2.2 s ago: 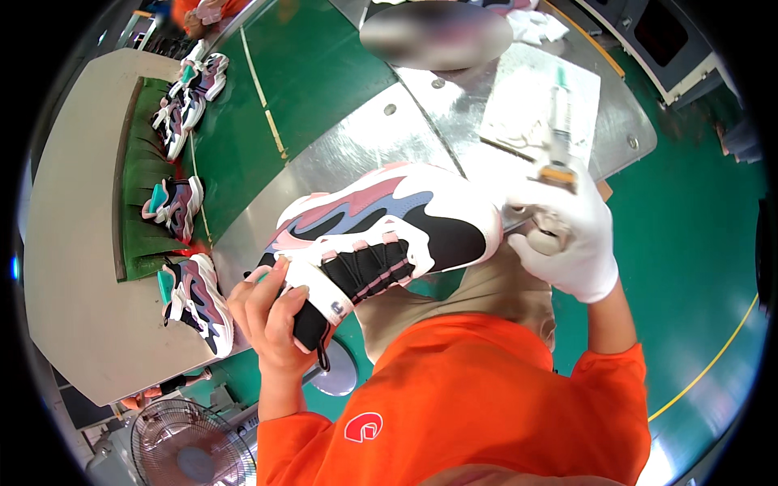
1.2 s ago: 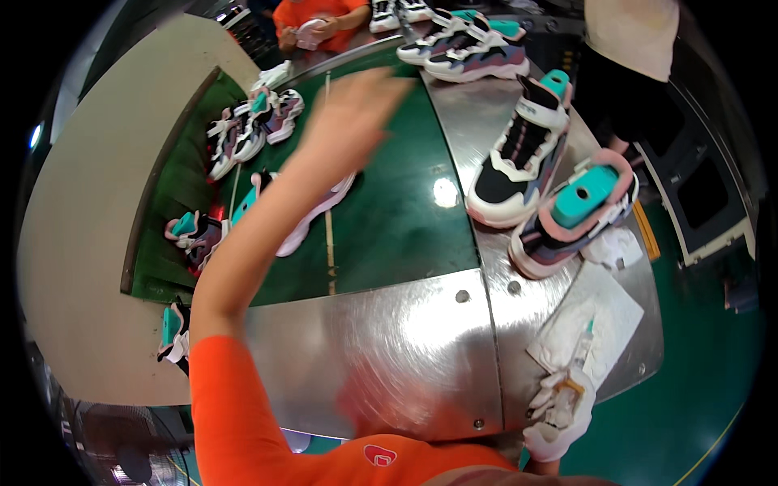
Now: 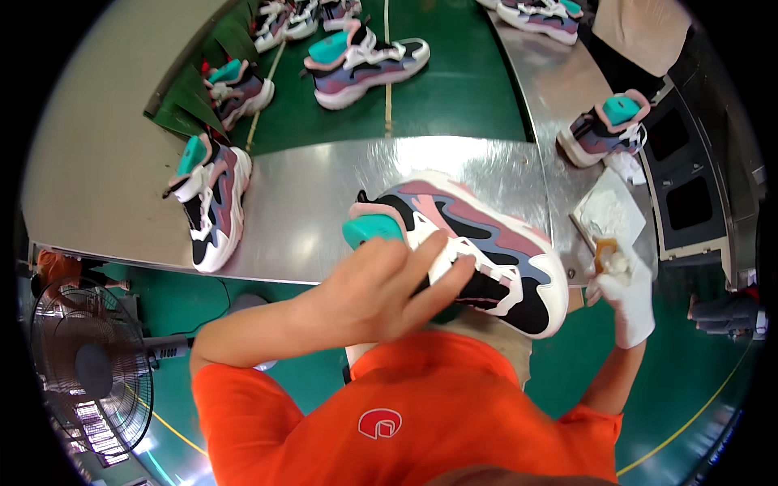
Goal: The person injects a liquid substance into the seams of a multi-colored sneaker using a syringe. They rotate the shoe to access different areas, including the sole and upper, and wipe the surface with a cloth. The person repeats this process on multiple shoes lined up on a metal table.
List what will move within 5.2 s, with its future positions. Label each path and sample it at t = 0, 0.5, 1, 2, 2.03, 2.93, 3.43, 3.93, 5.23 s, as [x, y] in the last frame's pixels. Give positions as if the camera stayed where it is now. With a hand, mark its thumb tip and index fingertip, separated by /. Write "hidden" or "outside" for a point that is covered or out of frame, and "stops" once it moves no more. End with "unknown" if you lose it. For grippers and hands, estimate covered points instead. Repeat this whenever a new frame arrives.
white, purple and black sneaker: [468, 253] [454, 247] [453, 246] [453, 260] [454, 259] [460, 260] [457, 262] [459, 260] [455, 250]
clear syringe with green tip: [604, 249] [525, 220] [508, 216] [549, 235] [548, 233] [576, 252] [593, 274] [602, 258] [604, 310]
left hand: [423, 277]/[456, 262] [439, 287]/[455, 281] [437, 294]/[457, 287] [436, 319]/[454, 290] [435, 318]/[453, 289] [438, 306]/[449, 288] [433, 293]/[448, 286] [438, 288]/[451, 280] [454, 295]/[455, 268]
right hand: [595, 275]/[597, 239] [662, 261]/[530, 219] [633, 228]/[522, 212] [658, 283]/[555, 234] [657, 284]/[555, 232] [693, 298]/[599, 259] [682, 329]/[658, 283] [672, 287]/[651, 265] [649, 366]/[634, 349]

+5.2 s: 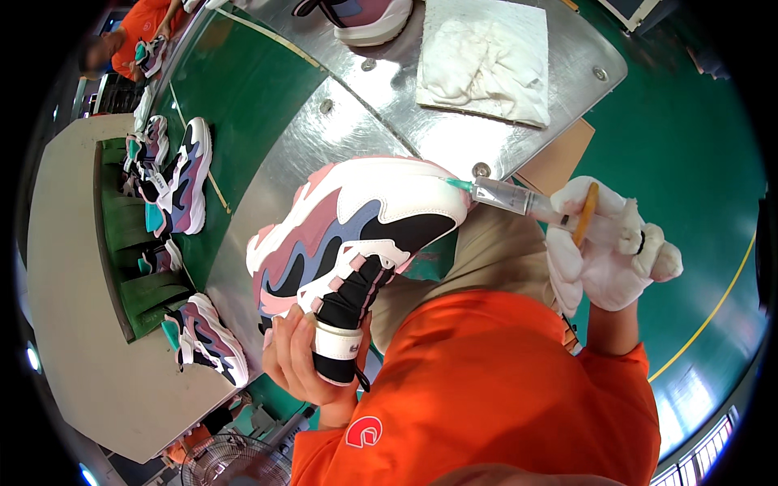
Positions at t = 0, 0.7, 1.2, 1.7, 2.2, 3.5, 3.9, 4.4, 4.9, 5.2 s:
white, purple and black sneaker: [350, 249] [341, 254] [320, 227] [314, 186] [317, 182] [201, 348] [222, 325] [219, 329] [218, 303] [250, 274]
clear syringe with green tip: [543, 209] [547, 244] [502, 240] [482, 218] [475, 222] [470, 79] [229, 231] [138, 296] [175, 239] [215, 224]
left hand: [356, 310]/[304, 314] [360, 305]/[316, 312] [329, 287]/[271, 263] [289, 231]/[246, 192] [277, 252]/[243, 176] [170, 337]/[120, 278] [158, 293]/[139, 232] [160, 300]/[130, 229] [148, 283]/[138, 233] [162, 264]/[166, 220]
right hand: [681, 262]/[636, 246] [666, 328]/[620, 307] [503, 392]/[497, 268] [473, 342]/[478, 277] [465, 318]/[459, 247] [450, 146]/[452, 59] [556, 478]/[272, 277] outside/[136, 286] [177, 342]/[206, 220] [229, 270]/[246, 215]

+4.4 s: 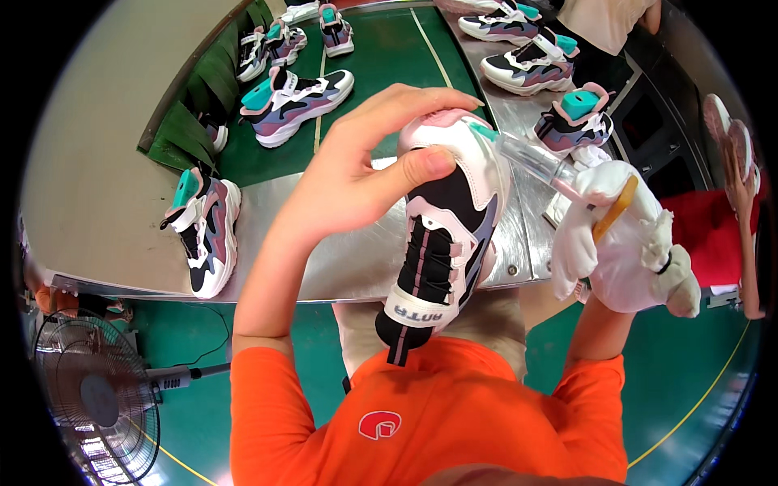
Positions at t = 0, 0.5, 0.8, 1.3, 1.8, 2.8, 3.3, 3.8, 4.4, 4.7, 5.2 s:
white, purple and black sneaker: [447, 231] [415, 213] [407, 219] [421, 241] [417, 248] [386, 256] [376, 239] [391, 245] [376, 272] [385, 267] [394, 270]
clear syringe with green tip: [566, 181] [497, 160] [474, 174] [515, 213] [534, 247] [551, 271] [552, 262] [544, 263] [524, 287] [534, 276] [540, 270]
left hand: [450, 165]/[458, 105] [376, 132]/[382, 95] [344, 132]/[356, 112] [348, 137]/[363, 124] [344, 139]/[358, 123] [308, 140]/[331, 155] [327, 158]/[326, 151] [339, 209]/[325, 192] [313, 313]/[317, 306] [318, 310]/[330, 306] [342, 337]/[353, 335]
right hand: [676, 290]/[574, 181] [607, 227]/[508, 175] [559, 218]/[479, 189] [602, 242]/[515, 221] [626, 273]/[542, 247] [639, 323]/[566, 273] [597, 297]/[552, 268] [593, 309]/[563, 287] [565, 372]/[562, 348] [562, 348]/[533, 287] [555, 319]/[532, 270]

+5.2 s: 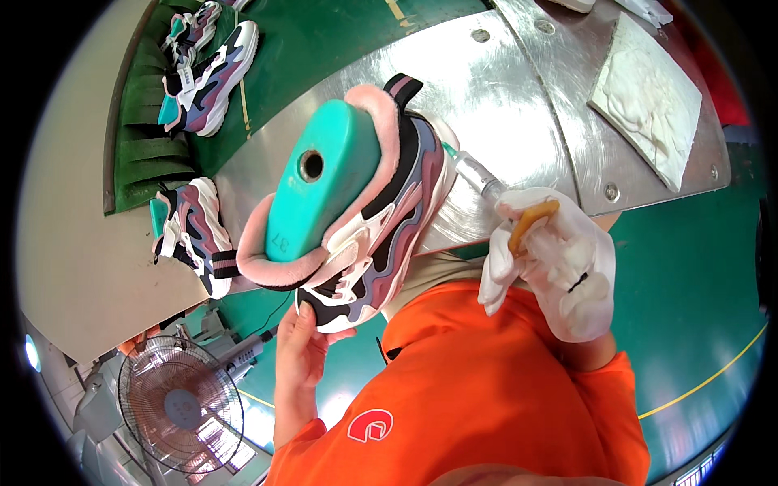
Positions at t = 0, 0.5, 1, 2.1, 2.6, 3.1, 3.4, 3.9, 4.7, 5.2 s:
white, purple and black sneaker: [355, 207] [372, 223] [390, 227] [353, 229] [355, 229] [351, 228] [351, 229] [354, 226] [343, 194] [347, 206]
clear syringe with green tip: [504, 198] [486, 219] [492, 258] [453, 152] [611, 156] [481, 252] [477, 259] [472, 155] [610, 118] [653, 115]
left hand: [303, 305]/[330, 290] [365, 341]/[384, 312] [382, 332]/[364, 283] [340, 235]/[303, 200] [360, 248]/[314, 207] [357, 251]/[312, 210] [361, 253]/[314, 208] [354, 237]/[320, 202] [323, 246]/[259, 204] [345, 258]/[249, 219]
right hand: [529, 291]/[494, 197] [502, 326]/[474, 219] [504, 370]/[487, 256] [420, 262]/[433, 170] [558, 222]/[596, 151] [484, 390]/[512, 357] [481, 365]/[499, 309] [476, 218]/[432, 158] [506, 236]/[576, 124] [482, 330]/[605, 74]

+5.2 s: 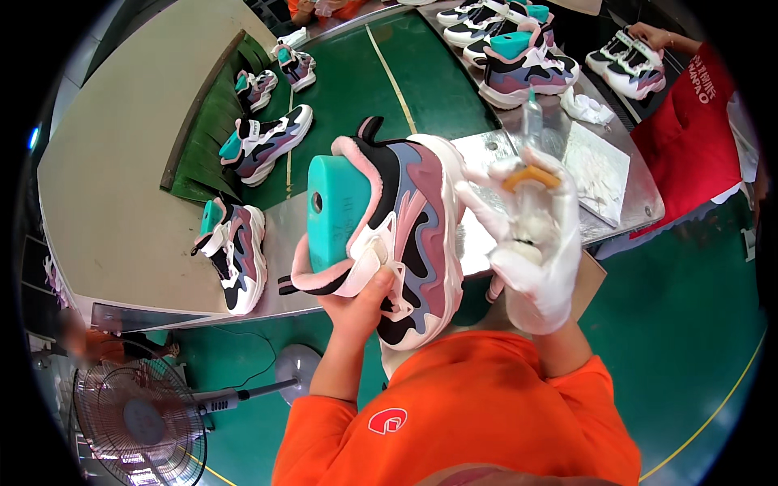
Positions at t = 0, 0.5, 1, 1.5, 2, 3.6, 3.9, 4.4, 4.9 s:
white, purple and black sneaker: [389, 237] [395, 231] [416, 216] [429, 213] [439, 222] [427, 227] [425, 224] [426, 224] [433, 220]
clear syringe with green tip: [532, 152] [519, 158] [586, 171] [595, 196] [561, 169] [537, 196] [539, 191] [544, 194] [548, 192]
left hand: [383, 268]/[311, 234] [392, 255]/[325, 225] [386, 217]/[373, 200] [404, 215]/[365, 157] [433, 240]/[397, 172] [385, 227]/[349, 157] [388, 223]/[353, 153] [370, 201]/[367, 157] [409, 216]/[388, 162]
right hand: [480, 255]/[521, 146] [479, 237]/[507, 149] [538, 230]/[570, 173] [573, 238]/[579, 207] [530, 215]/[539, 179] [529, 226]/[522, 204] [535, 226]/[525, 202] [535, 231]/[527, 207] [540, 229]/[533, 208]

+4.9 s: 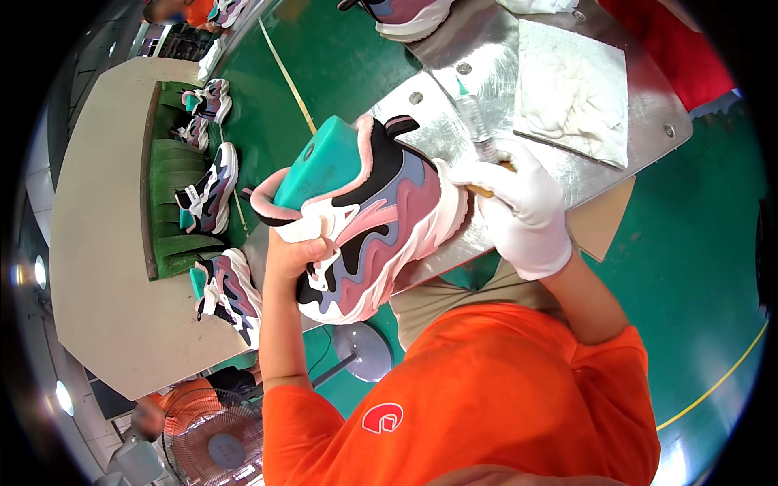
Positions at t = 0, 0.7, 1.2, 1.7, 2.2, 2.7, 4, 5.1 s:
white, purple and black sneaker: [362, 219] [365, 218] [357, 256] [392, 252] [386, 254] [367, 218] [393, 273] [394, 264]
clear syringe with green tip: [481, 141] [491, 141] [574, 140] [501, 174] [500, 184] [562, 139] [598, 173] [562, 191]
left hand: [320, 242]/[302, 173] [332, 226]/[311, 154] [335, 288]/[338, 257] [355, 306]/[366, 278] [364, 310]/[368, 280] [349, 274]/[333, 211] [383, 321]/[386, 309] [374, 310]/[363, 302]
right hand: [486, 192]/[462, 173] [480, 193]/[465, 175] [543, 205]/[547, 153] [511, 231]/[472, 206] [508, 235]/[465, 216] [516, 221]/[535, 154] [562, 264]/[590, 172] [543, 337]/[556, 196]

